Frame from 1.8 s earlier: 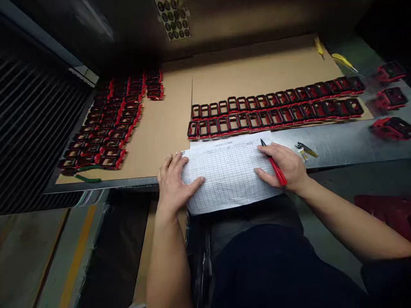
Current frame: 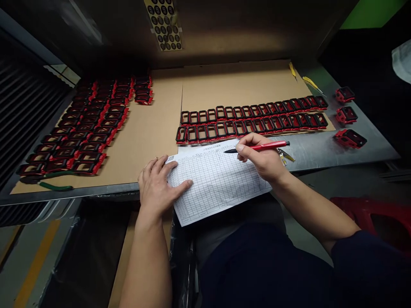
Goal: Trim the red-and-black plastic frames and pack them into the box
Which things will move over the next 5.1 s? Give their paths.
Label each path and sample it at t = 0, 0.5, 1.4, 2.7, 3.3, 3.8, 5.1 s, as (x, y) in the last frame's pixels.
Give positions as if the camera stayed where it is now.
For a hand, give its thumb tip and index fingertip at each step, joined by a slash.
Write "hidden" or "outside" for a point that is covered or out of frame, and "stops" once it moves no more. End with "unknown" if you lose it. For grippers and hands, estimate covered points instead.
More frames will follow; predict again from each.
red pen with black tip: (258, 147) (260, 148) (251, 156) (252, 158) (249, 146) (247, 148) (263, 143)
left hand: (189, 179)/(179, 166) (193, 170)/(181, 166) (191, 163)/(182, 166) (190, 165)/(181, 166) (190, 164)/(181, 166) (190, 164)/(181, 167) (186, 165)/(180, 166)
right hand: (236, 147)/(239, 151) (247, 141)/(245, 148) (231, 159)/(236, 161) (231, 159)/(234, 161) (235, 150)/(238, 153) (230, 154)/(233, 157) (252, 136)/(249, 143)

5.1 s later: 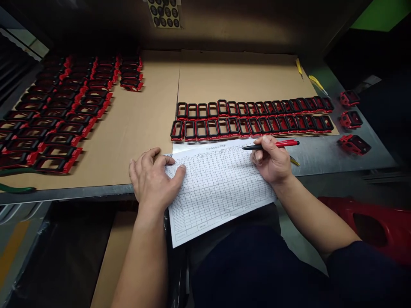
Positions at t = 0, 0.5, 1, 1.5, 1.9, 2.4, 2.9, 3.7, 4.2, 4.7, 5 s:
red pen with black tip: (271, 145) (252, 166) (249, 167) (249, 166) (258, 148) (276, 144) (272, 151) (258, 162) (271, 146) (262, 156) (266, 155)
right hand: (260, 137)/(254, 145) (232, 166)/(233, 169) (231, 168)/(231, 170) (232, 167)/(231, 170) (242, 146)/(241, 149) (272, 132)/(262, 143) (255, 148)/(255, 150) (237, 162)/(240, 165) (256, 144)/(258, 147) (245, 152)/(246, 153) (248, 152)/(250, 155)

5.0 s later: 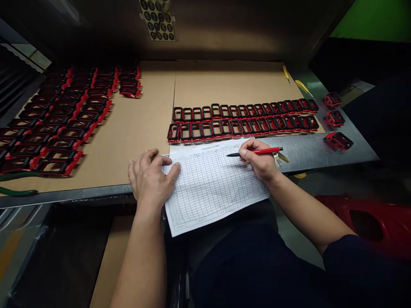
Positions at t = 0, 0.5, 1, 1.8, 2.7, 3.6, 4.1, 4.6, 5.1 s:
red pen with black tip: (256, 152) (254, 154) (254, 151) (253, 154) (252, 155) (245, 162) stops
left hand: (176, 163)/(171, 166) (176, 162)/(171, 165) (176, 163)/(171, 166) (167, 164)/(172, 166) (174, 163)/(172, 166) stops
right hand: (239, 150)/(242, 153) (237, 154)/(240, 155) (237, 149)/(239, 154) (235, 153)/(239, 157) (234, 155)/(237, 160) (229, 165)/(229, 166) stops

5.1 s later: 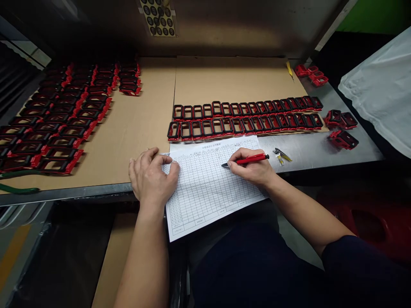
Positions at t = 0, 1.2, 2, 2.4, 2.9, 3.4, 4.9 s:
red pen with black tip: (246, 161) (246, 162) (262, 145) stops
left hand: (174, 162)/(172, 165) (174, 162)/(173, 164) (171, 161)/(173, 165) (170, 161)/(173, 164) (166, 164)/(173, 164) (168, 162)/(172, 163) (171, 162)/(172, 165)
right hand: (230, 163)/(230, 165) (231, 164)/(231, 166) (249, 141)/(249, 144) (251, 139)/(248, 145) (251, 139)/(249, 145) (261, 134)/(251, 143) (253, 140)/(250, 145)

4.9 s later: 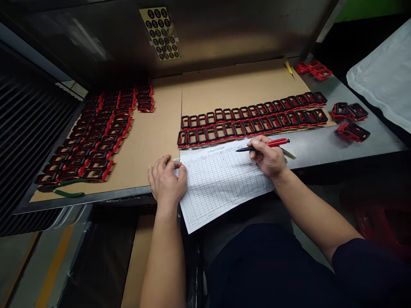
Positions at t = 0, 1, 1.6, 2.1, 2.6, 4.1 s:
red pen with black tip: (263, 145) (264, 145) (269, 145) (275, 146) (265, 148) (264, 148)
white paper form with printed grid: (225, 185) (222, 176) (223, 179) stops
right hand: (252, 141)/(251, 146) (253, 139)/(250, 144) (268, 131)/(258, 145) (284, 135)/(265, 148) (257, 145)/(252, 149) (252, 146)/(252, 150)

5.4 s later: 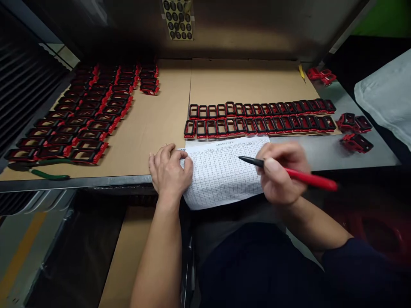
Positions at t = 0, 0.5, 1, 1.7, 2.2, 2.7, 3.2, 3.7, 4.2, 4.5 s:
red pen with black tip: (289, 173) (241, 201) (233, 162) (218, 218) (221, 217) (235, 163) (247, 171) (229, 167) (228, 168) (234, 163)
left hand: (187, 157)/(188, 159) (187, 157)/(188, 159) (187, 157)/(188, 159) (187, 157)/(187, 159) (186, 157)/(187, 159) (187, 157)/(189, 159) (195, 161)/(188, 159) (198, 163)/(189, 159) stops
right hand: (265, 162)/(263, 161) (215, 196)/(213, 192) (214, 159)/(218, 162) (193, 212)/(197, 209) (198, 209)/(200, 210) (212, 159)/(216, 165) (223, 165)/(225, 165) (212, 166)/(214, 170) (213, 167)/(213, 170) (215, 163)/(217, 165)

